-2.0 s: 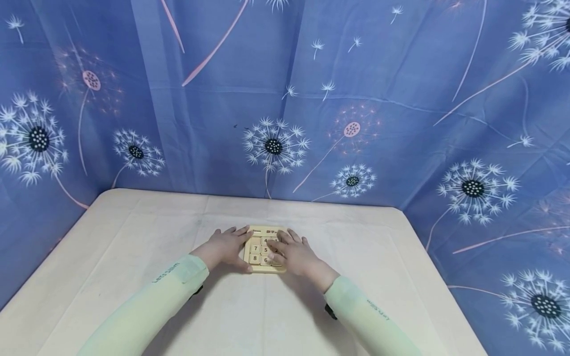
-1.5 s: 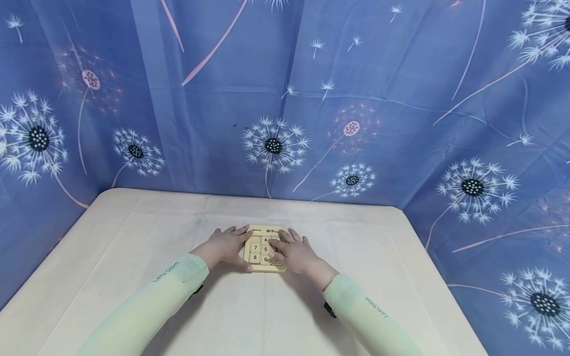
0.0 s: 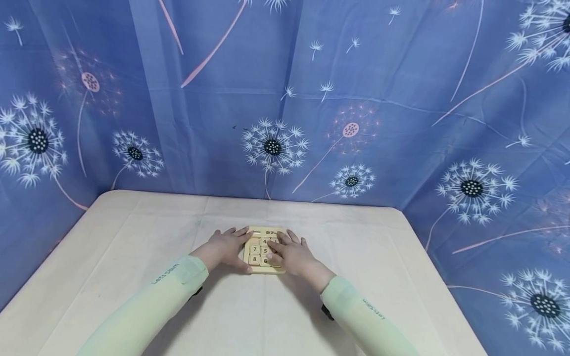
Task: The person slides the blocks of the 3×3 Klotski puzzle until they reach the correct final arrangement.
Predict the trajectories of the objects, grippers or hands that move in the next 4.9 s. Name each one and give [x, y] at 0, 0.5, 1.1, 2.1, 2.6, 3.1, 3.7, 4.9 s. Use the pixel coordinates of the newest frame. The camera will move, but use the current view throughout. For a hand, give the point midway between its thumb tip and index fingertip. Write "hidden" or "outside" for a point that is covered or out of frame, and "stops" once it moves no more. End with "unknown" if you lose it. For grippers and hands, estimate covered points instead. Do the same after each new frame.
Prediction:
right hand: [270, 248] [262, 248] [261, 249] [261, 249] [262, 248] [273, 249] [283, 248] [281, 249]

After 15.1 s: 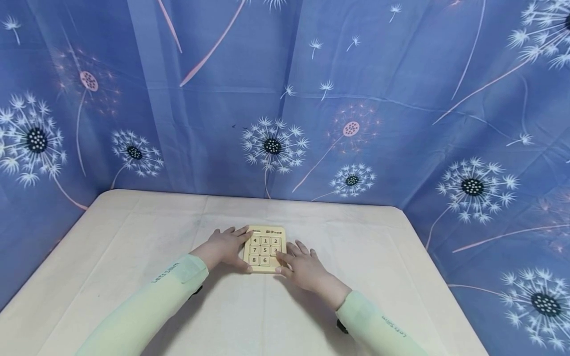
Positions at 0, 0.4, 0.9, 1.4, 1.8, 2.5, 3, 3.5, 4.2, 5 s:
number 6 tile: [265, 260] [265, 260] [265, 261] [266, 260] [270, 261] hidden hidden [276, 261] hidden hidden
right hand: [280, 261] [279, 260] [271, 271] [272, 272] [275, 273] unknown

